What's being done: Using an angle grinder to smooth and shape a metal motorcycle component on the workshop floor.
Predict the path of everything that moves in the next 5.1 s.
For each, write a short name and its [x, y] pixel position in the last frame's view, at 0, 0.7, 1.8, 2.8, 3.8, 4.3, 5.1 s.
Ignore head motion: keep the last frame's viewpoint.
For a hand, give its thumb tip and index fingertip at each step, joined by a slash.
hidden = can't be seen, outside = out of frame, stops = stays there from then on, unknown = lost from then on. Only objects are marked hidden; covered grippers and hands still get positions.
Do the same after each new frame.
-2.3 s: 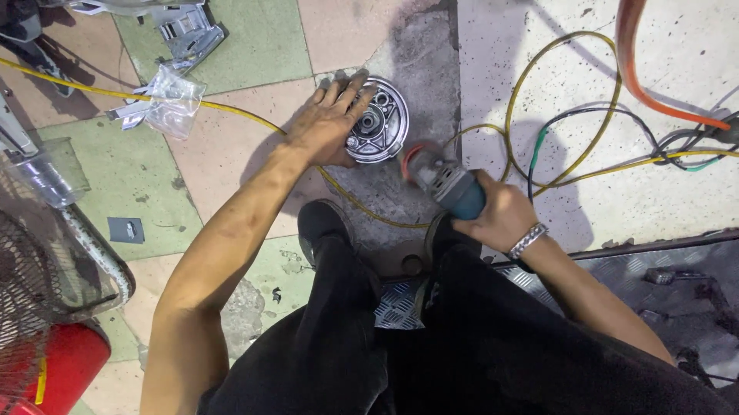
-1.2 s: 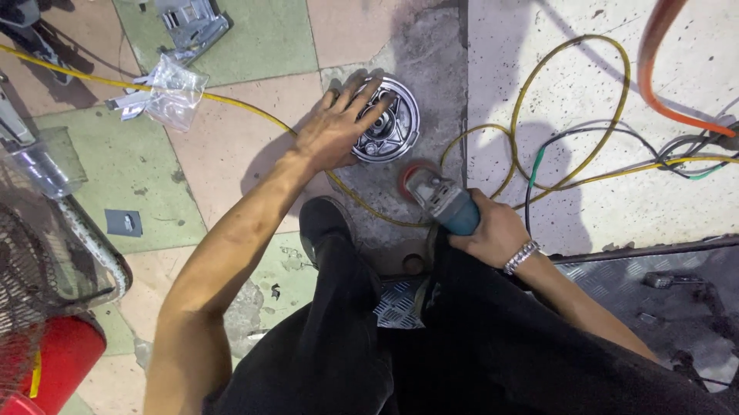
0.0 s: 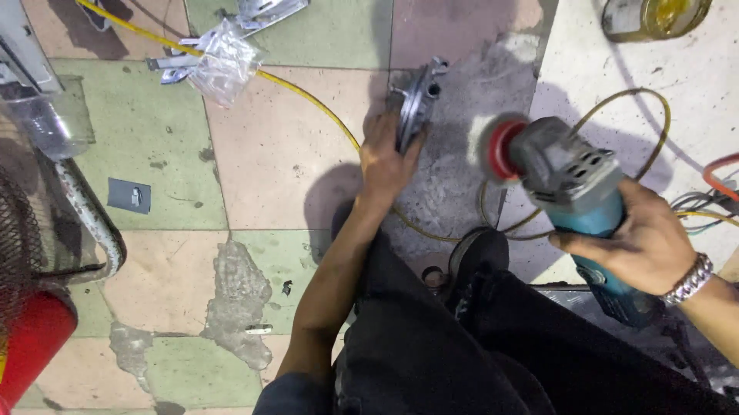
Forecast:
round silver metal brake plate: [416, 106] [423, 99] [417, 120] [424, 120] [430, 125] [431, 124] [423, 122]
teal angle grinder with red wire cup brush: [577, 202] [490, 184] [510, 188] [534, 167] [535, 173] [552, 161] [523, 176]
left hand: [424, 128]/[405, 102] [433, 140]/[408, 104] [418, 154]/[402, 122] [421, 147]/[409, 118] [421, 158]/[417, 123] [421, 158]/[417, 122] [416, 164]/[408, 125]
right hand: [568, 247]/[589, 181] [503, 227]/[510, 154] [514, 240]/[518, 179] [546, 214]/[564, 152] [546, 222]/[562, 163] [549, 211]/[569, 148] [525, 230]/[526, 163]

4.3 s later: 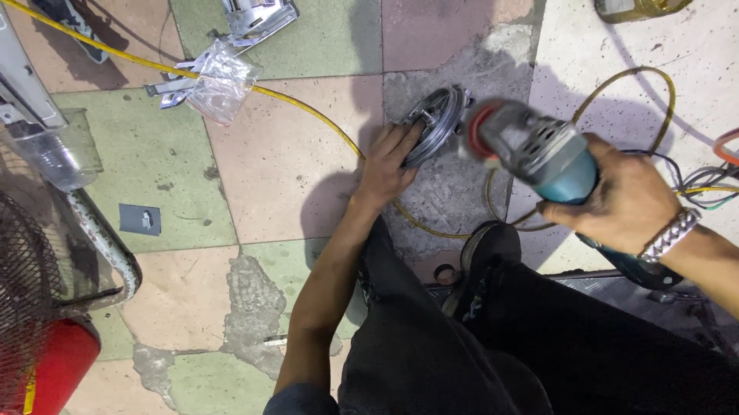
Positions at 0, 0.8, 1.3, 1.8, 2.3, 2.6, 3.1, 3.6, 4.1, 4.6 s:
round silver metal brake plate: [433, 126] [426, 123] [424, 123] [394, 71] [383, 55] [365, 46] [365, 46] [371, 53] [371, 61] [379, 63]
teal angle grinder with red wire cup brush: [552, 161] [525, 176] [528, 163] [539, 159] [506, 163] [476, 152] [462, 157] [469, 159] [469, 164] [471, 154]
left hand: [423, 159]/[419, 124] [419, 165]/[410, 126] [420, 156]/[409, 125] [362, 89]/[367, 75] [338, 67]/[326, 48] [323, 69]/[323, 59] [321, 60]/[324, 60] [331, 75]/[330, 67] [330, 86]/[325, 72] [338, 84]/[332, 69]
right hand: [551, 210]/[569, 149] [528, 229]/[527, 164] [522, 214]/[526, 163] [523, 205]/[557, 141] [476, 202]/[510, 160] [450, 193]/[489, 145] [439, 199]/[476, 140] [447, 201]/[481, 148] [448, 205]/[483, 151] [449, 197]/[486, 142]

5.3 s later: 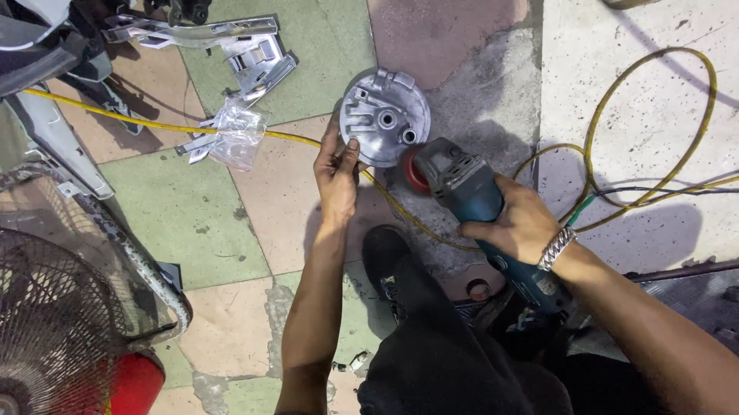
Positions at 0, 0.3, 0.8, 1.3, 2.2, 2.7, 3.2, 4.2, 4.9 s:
round silver metal brake plate: [385, 118] [389, 119] [389, 122] [390, 119] [386, 119] [396, 138] [398, 144] [401, 141] [395, 141]
teal angle grinder with red wire cup brush: [471, 194] [464, 192] [466, 192] [469, 188] [485, 176] stops
left hand: [353, 140]/[337, 114] [360, 141]/[345, 114] [354, 138]/[342, 109] [356, 137]/[344, 108] [346, 131]/[337, 107] [361, 138]/[357, 110] [370, 136]/[374, 106] [385, 128]/[394, 93] [369, 130]/[377, 101]
right hand: [451, 233]/[476, 186] [447, 228]/[479, 181] [449, 228]/[480, 185] [453, 227]/[480, 189] [471, 221]/[503, 182] [469, 216]/[501, 174] [472, 218]/[501, 173] [478, 218]/[497, 173] [459, 204]/[484, 179]

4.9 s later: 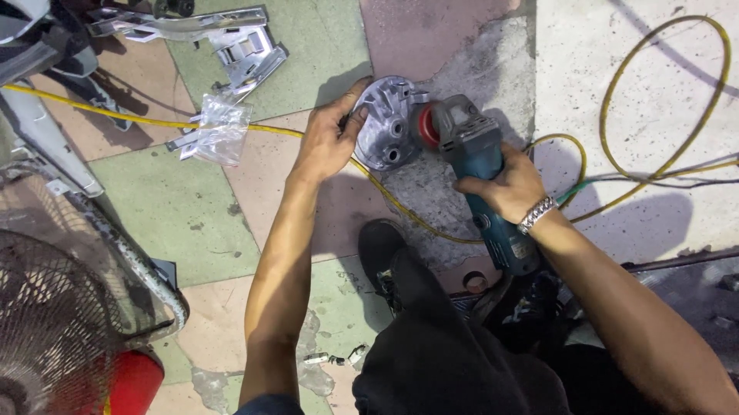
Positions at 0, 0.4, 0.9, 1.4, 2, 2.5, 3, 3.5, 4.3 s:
round silver metal brake plate: [387, 122] [385, 128] [381, 127] [382, 125] [385, 127] [363, 129] [357, 126] [356, 126] [360, 119]
teal angle grinder with red wire cup brush: [477, 156] [460, 158] [458, 156] [456, 151] [468, 147] [466, 160] [436, 160] [434, 163] [475, 150]
left hand: [361, 112]/[368, 82] [355, 130]/[357, 98] [352, 136]/[350, 98] [354, 137]/[350, 98] [351, 142]/[348, 104] [335, 119]/[337, 96] [340, 98]/[350, 89] [347, 98]/[353, 85] [343, 83]/[348, 75]
right hand: [454, 186]/[479, 160] [433, 190]/[465, 159] [433, 188]/[462, 160] [433, 187]/[461, 159] [448, 184]/[482, 151] [451, 201]/[485, 153] [437, 202]/[462, 152] [446, 197]/[458, 156] [471, 197]/[494, 155]

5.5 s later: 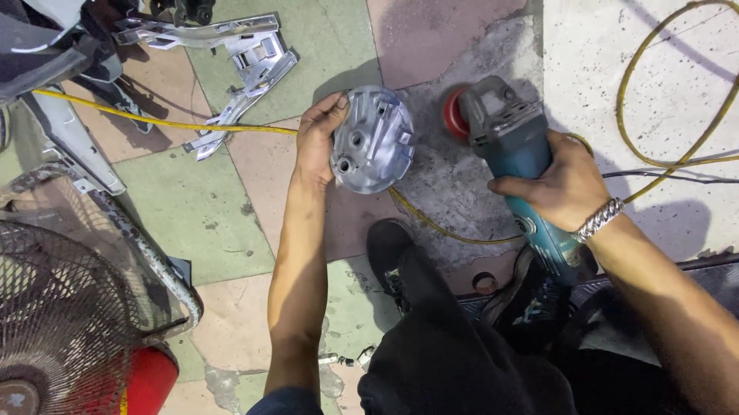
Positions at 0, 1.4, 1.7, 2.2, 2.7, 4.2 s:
round silver metal brake plate: [373, 139] [379, 125] [378, 126] [390, 133] [384, 143] [375, 144]
teal angle grinder with red wire cup brush: [514, 144] [503, 159] [492, 160] [477, 176] [489, 174] [500, 175]
left hand: [343, 105]/[349, 93] [358, 149]/[354, 125] [362, 149]/[357, 130] [370, 155]/[368, 137] [368, 171]/[364, 160] [357, 172]/[354, 157]
right hand: [497, 191]/[520, 146] [485, 201]/[513, 169] [475, 204]/[507, 168] [471, 221]/[495, 177] [485, 220]/[508, 170] [523, 201]/[529, 145]

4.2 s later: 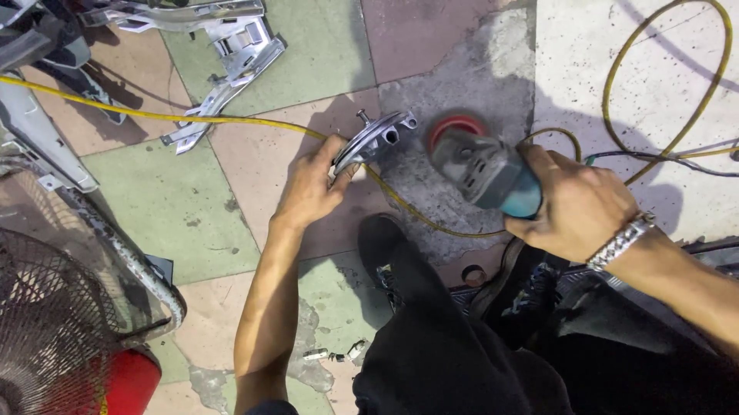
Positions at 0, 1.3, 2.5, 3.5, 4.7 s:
round silver metal brake plate: [369, 141] [385, 126] [378, 122] [384, 119] [377, 122]
teal angle grinder with red wire cup brush: [497, 176] [517, 174] [514, 174] [500, 173] [489, 164]
left hand: [350, 169]/[348, 154] [368, 161]/[371, 144] [350, 157]/[343, 148] [362, 146]/[347, 136] [351, 151]/[348, 141]
right hand: [518, 203]/[526, 147] [518, 228]/[530, 169] [510, 224]/[523, 174] [488, 213]/[507, 181] [477, 206]/[496, 173]

